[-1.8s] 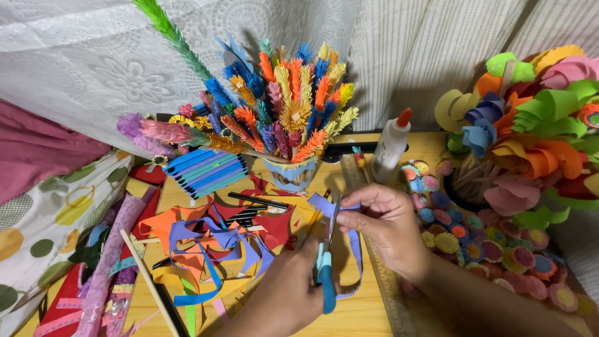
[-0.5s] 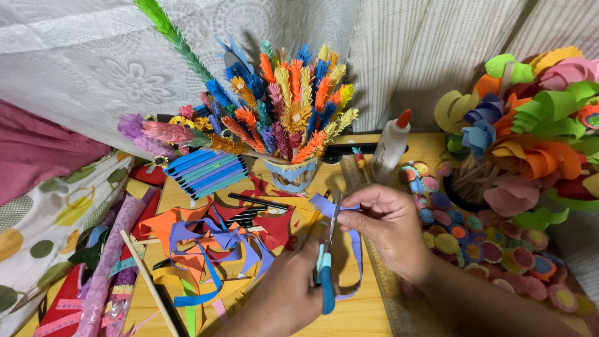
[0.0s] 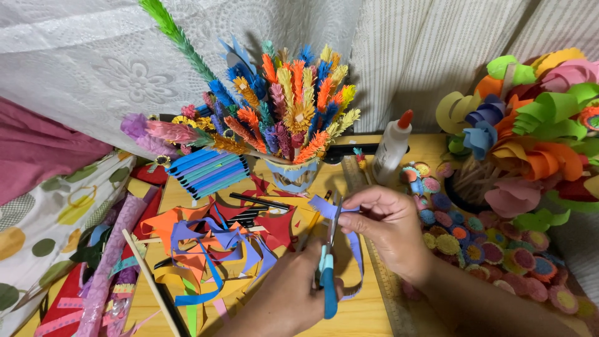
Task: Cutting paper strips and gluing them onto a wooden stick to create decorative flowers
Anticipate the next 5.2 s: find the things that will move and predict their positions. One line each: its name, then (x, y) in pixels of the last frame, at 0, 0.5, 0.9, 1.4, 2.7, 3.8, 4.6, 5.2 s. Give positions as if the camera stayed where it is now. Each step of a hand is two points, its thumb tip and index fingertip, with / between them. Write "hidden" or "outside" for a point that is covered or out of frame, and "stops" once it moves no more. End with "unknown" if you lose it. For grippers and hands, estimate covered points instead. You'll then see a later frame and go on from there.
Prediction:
left hand: (340, 288)/(327, 268) (340, 288)/(328, 273) (340, 287)/(328, 267) (338, 286)/(330, 273) (330, 282)/(327, 271) (339, 286)/(324, 274) (339, 284)/(326, 277) (320, 284)/(317, 261)

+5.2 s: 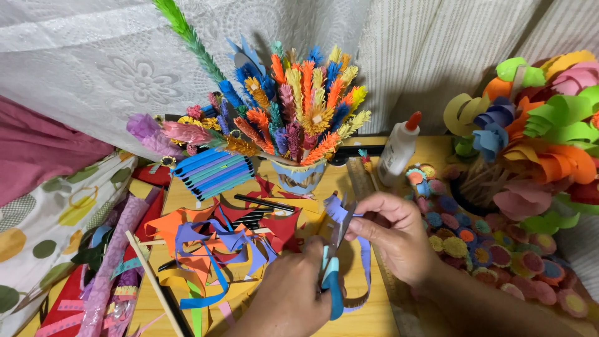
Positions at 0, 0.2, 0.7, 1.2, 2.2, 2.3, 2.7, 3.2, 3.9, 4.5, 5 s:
left hand: (326, 287)/(323, 263) (329, 288)/(324, 267) (343, 287)/(331, 262) (343, 288)/(329, 264) (343, 289)/(338, 251) (343, 289)/(339, 251) (339, 287)/(336, 256) (343, 290)/(339, 249) (345, 294)/(336, 261) (345, 293)/(332, 267) (334, 286)/(331, 263)

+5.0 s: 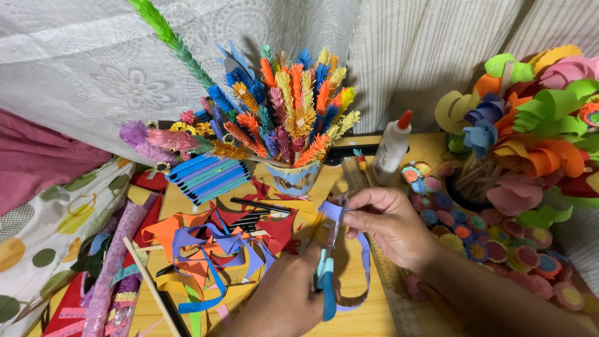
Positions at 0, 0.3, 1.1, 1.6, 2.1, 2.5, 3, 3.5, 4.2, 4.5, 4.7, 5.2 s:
left hand: (330, 287)/(328, 264) (342, 295)/(332, 257) (335, 288)/(326, 266) (337, 287)/(323, 265) (333, 280)/(324, 265) (335, 287)/(322, 268) (338, 293)/(329, 258) (335, 282)/(330, 261) (333, 284)/(329, 259) (337, 288)/(334, 254) (328, 281)/(325, 264) (328, 281)/(326, 271)

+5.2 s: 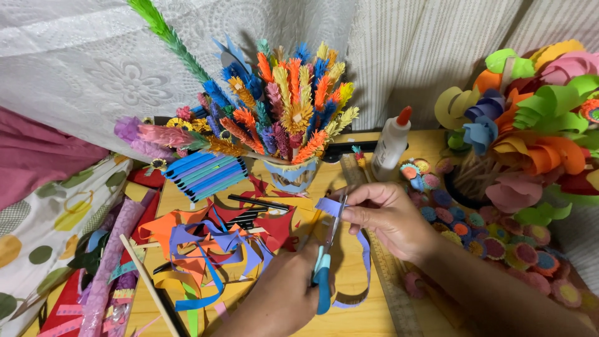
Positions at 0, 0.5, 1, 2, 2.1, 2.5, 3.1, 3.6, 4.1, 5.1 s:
blue-handled scissors: (324, 255) (324, 254) (323, 254) (323, 256) (324, 256) (324, 257) (326, 258) (326, 259) (319, 260) (319, 267)
left hand: (326, 279)/(325, 269) (324, 280)/(323, 271) (326, 281)/(324, 264) (326, 282)/(325, 263) (331, 286)/(330, 238) (331, 283)/(329, 257) (338, 292)/(324, 271) (338, 294)/(328, 267) (326, 290)/(318, 272) (305, 297)/(317, 269)
right hand: (344, 215)/(346, 210) (344, 216)/(344, 210) (343, 216)/(344, 210) (343, 217)/(343, 212) (344, 218)/(344, 211) (345, 218)/(345, 211) (344, 220)/(345, 213) (344, 221)/(344, 212) (349, 230)/(343, 191) (353, 225)/(341, 219)

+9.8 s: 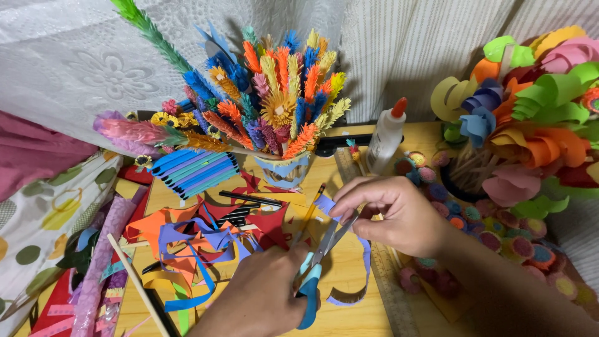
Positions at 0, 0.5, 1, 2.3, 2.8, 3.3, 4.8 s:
blue-handled scissors: (314, 264) (310, 264) (308, 261) (309, 261) (309, 260) (309, 259) (291, 257)
fringed purple paper strip: (364, 242) (364, 243) (364, 244) (365, 247) (365, 247) (366, 247) (364, 230)
left hand: (300, 298)/(309, 262) (296, 298)/(304, 268) (296, 294)/(301, 272) (296, 293)/(305, 273) (296, 291)/(302, 274) (295, 291)/(302, 274) (269, 297)/(269, 242)
right hand: (353, 225)/(331, 216) (349, 226)/(330, 214) (346, 225)/(328, 210) (340, 227)/(325, 215) (338, 227)/(325, 216) (338, 226)/(325, 216) (361, 192)/(347, 188)

